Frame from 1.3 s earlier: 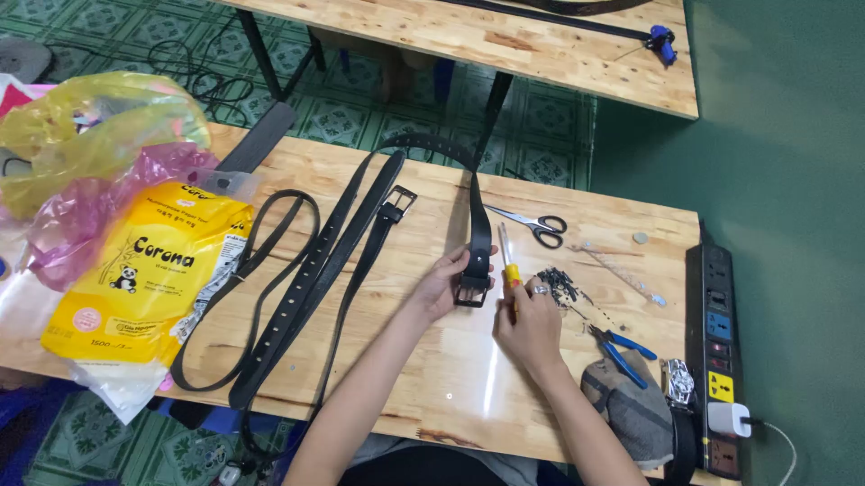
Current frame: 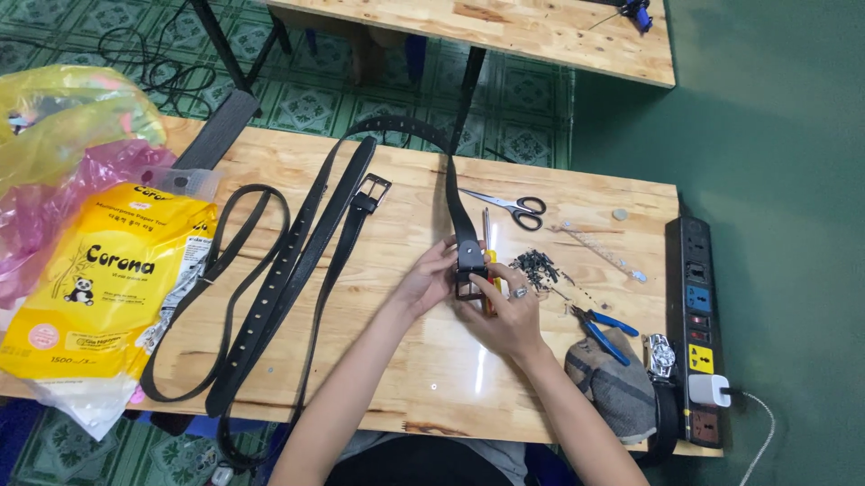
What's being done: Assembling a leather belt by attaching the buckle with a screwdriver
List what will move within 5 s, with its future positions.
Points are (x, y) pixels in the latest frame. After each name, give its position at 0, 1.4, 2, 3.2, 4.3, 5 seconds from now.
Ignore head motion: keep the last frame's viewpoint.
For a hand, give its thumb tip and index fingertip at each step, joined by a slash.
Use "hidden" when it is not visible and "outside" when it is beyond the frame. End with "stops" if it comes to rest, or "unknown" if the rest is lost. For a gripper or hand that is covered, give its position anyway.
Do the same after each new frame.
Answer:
black perforated leather belt with buckle: (456, 205) (440, 202) (440, 203) (439, 200) (445, 201) (447, 202)
left hand: (459, 254)/(466, 233) (479, 265)/(466, 240) (482, 262)/(470, 241) (487, 269)/(457, 238) stops
right hand: (459, 295)/(469, 276) (480, 288)/(506, 259) (478, 289)/(502, 257) (474, 290)/(496, 263) (475, 288)/(493, 260) (476, 298)/(492, 265)

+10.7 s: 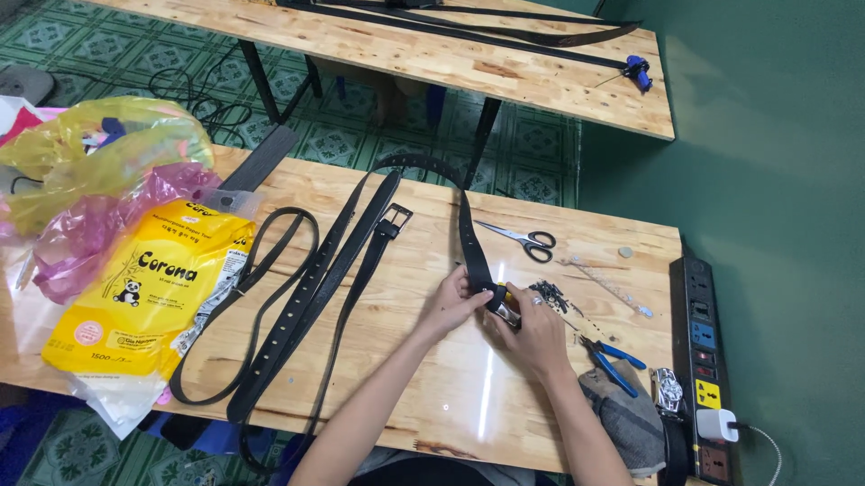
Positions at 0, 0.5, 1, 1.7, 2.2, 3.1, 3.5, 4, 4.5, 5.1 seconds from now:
left hand: (496, 294)/(487, 277) (497, 291)/(482, 277) (499, 297)/(483, 278) (500, 301)/(490, 281) (495, 293)/(483, 277) (483, 281)/(472, 267) (487, 291)/(468, 264) (490, 294)/(468, 265) (490, 298)/(482, 289) (483, 303)/(482, 282)
right hand: (493, 315)/(509, 286) (487, 325)/(500, 295) (485, 325)/(501, 294) (494, 318)/(510, 294) (489, 315)/(505, 292) (492, 316)/(511, 291) (495, 316)/(512, 288) (491, 322)/(511, 293) (489, 330)/(509, 303) (490, 329)/(512, 305)

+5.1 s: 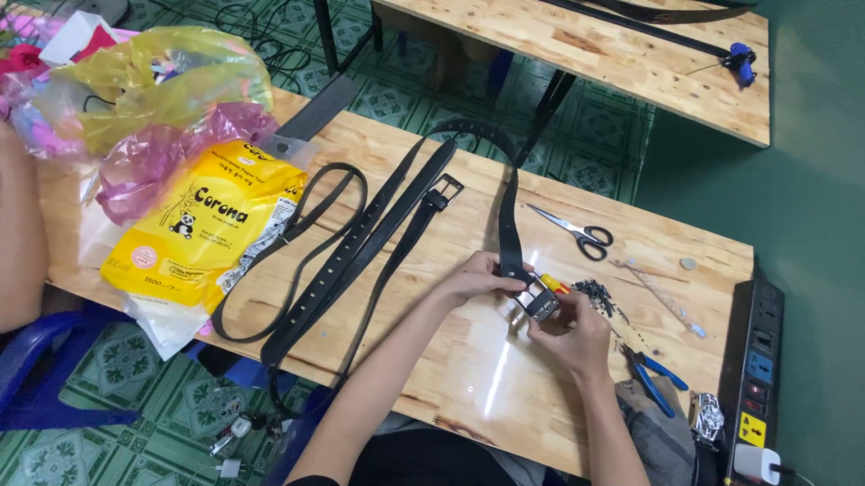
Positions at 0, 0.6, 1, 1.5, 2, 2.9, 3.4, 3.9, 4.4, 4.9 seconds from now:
left hand: (528, 292)/(529, 270) (526, 287)/(526, 265) (528, 285)/(527, 262) (531, 283)/(528, 261) (538, 292)/(535, 270) (543, 300)/(540, 287) stops
right hand: (529, 319)/(557, 299) (527, 315)/(552, 291) (527, 313)/(553, 288) (532, 309)/(555, 282) (527, 307)/(552, 278) (525, 312)/(545, 289) stops

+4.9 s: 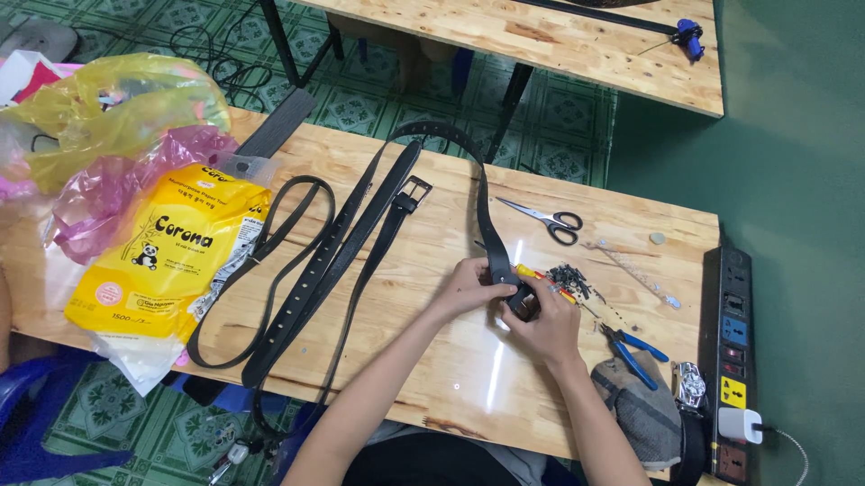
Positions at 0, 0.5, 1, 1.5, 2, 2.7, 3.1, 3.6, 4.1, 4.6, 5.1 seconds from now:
left hand: (516, 291)/(511, 279) (517, 291)/(512, 279) (516, 290)/(512, 280) (518, 291)/(513, 278) (517, 291)/(512, 279) (517, 291)/(511, 278) (516, 289)/(512, 274) (511, 283)/(508, 262) (506, 277)/(503, 255) (506, 279)/(502, 258) (500, 283)/(499, 263)

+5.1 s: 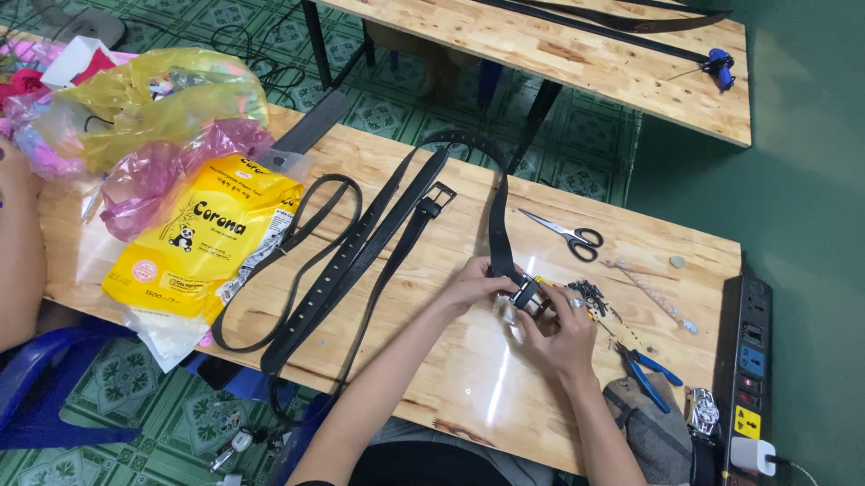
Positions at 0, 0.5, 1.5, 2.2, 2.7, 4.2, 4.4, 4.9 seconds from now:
black perforated leather belt with buckle: (497, 220) (497, 221) (500, 223) (504, 222) (507, 222) (516, 226) stops
left hand: (521, 291)/(521, 271) (521, 291)/(521, 279) (531, 295)/(528, 282) (535, 294)/(532, 279) (530, 292)/(531, 276) (538, 301)/(536, 287) stops

